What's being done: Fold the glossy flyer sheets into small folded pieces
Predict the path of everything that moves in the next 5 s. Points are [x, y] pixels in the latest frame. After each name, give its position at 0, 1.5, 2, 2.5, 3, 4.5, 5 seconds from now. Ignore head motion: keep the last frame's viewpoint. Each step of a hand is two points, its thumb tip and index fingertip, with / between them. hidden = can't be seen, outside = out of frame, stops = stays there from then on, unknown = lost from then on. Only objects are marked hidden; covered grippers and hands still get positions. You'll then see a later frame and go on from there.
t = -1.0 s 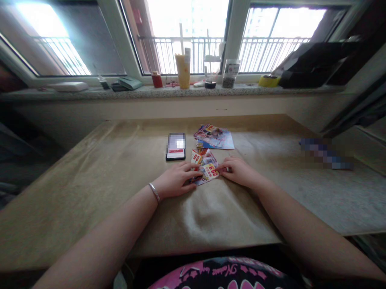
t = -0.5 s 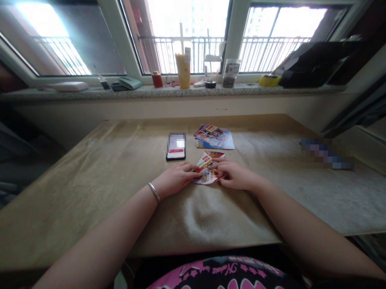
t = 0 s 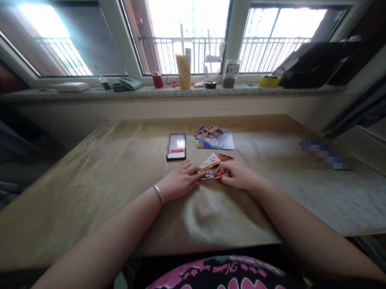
left hand: [199, 185]/[207, 173] [199, 184]/[207, 175] [200, 184]/[208, 177] [200, 184]/[208, 176] [200, 180]/[205, 177] [196, 179]/[204, 178] [192, 179]/[201, 178]
right hand: [223, 177]/[220, 178] [225, 169]/[223, 168] [224, 163]/[223, 157] [210, 171]/[211, 173] stops

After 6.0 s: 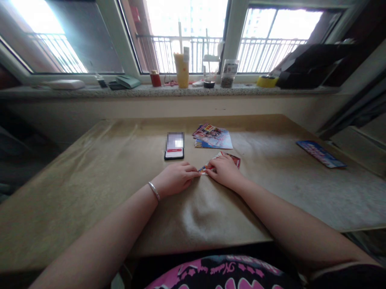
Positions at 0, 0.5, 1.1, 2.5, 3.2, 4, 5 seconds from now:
left hand: [192, 178]/[202, 176] [192, 178]/[202, 176] [190, 177]/[199, 176] [182, 175]/[190, 177] [191, 178]/[199, 177] stops
right hand: [206, 171]/[209, 170] [206, 170]/[209, 170] [206, 171]/[209, 170] [206, 171]/[209, 171] [203, 172]/[204, 170] [207, 174]/[201, 177] [209, 177]/[204, 179]

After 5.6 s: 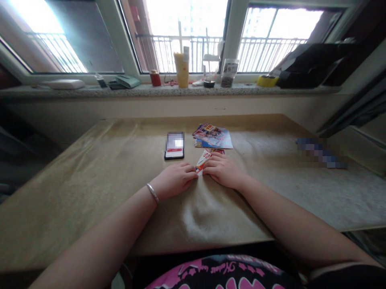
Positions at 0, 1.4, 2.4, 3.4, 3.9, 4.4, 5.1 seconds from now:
right hand: [206, 173]/[202, 175] [218, 169]/[212, 174] [227, 165]/[220, 171] [228, 159]/[226, 160] [217, 167]/[215, 155] [216, 166]/[212, 155] [220, 178]/[220, 179]

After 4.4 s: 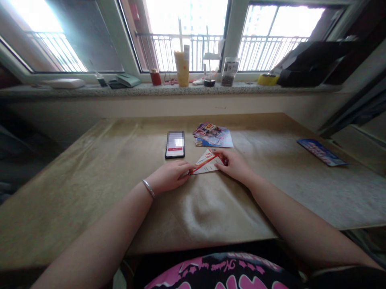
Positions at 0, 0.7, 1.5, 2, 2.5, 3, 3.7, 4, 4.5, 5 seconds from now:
left hand: [189, 176]/[197, 170] [193, 179]/[201, 175] [194, 177]/[202, 168] [197, 176]/[202, 172] [196, 174]/[197, 174] [194, 174]/[195, 176] [193, 174]/[200, 174] [196, 177]/[203, 177] [199, 177]/[205, 173] [200, 175]/[204, 175]
right hand: [217, 165]/[213, 154] [221, 177]/[221, 178] [216, 162]/[218, 165] [214, 161]/[217, 163] [215, 161]/[218, 160] [210, 172]/[208, 164] [210, 169]/[202, 168] [213, 166]/[206, 166] stops

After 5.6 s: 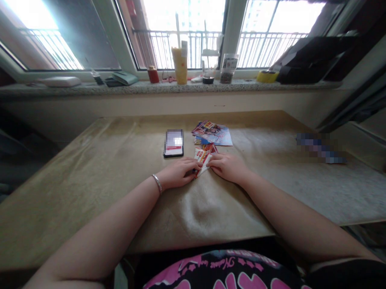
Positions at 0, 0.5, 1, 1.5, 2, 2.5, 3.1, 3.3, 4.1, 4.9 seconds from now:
left hand: [194, 176]/[202, 173] [195, 176]/[203, 172] [195, 178]/[199, 180] [193, 179]/[198, 181] [194, 179]/[199, 181] [194, 175]/[200, 178] [200, 176]/[202, 175] [201, 175]/[202, 175] [201, 173]/[207, 168] [200, 175]/[206, 174]
right hand: [212, 167]/[206, 168] [208, 173]/[202, 175] [207, 175]/[202, 175] [207, 176]/[201, 176] [210, 175]/[202, 176] [212, 172]/[205, 174] [214, 167]/[209, 170] [212, 164]/[205, 160] [213, 166]/[209, 163] [213, 170]/[208, 171]

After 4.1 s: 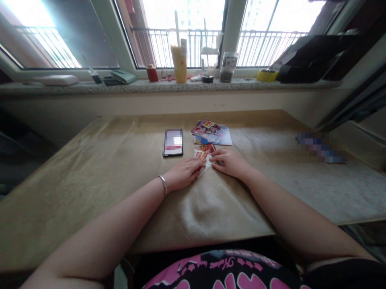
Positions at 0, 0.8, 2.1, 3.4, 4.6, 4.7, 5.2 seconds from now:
left hand: [200, 172]/[207, 168] [200, 175]/[205, 174] [200, 175]/[205, 174] [200, 177]/[208, 172] [199, 177]/[207, 173] [199, 177]/[206, 174] [194, 177]/[202, 174]
right hand: [213, 165]/[209, 163] [213, 169]/[208, 171] [224, 158]/[224, 161] [215, 167]/[209, 169] [226, 161]/[223, 164] [227, 160]/[224, 162] [212, 170]/[208, 169]

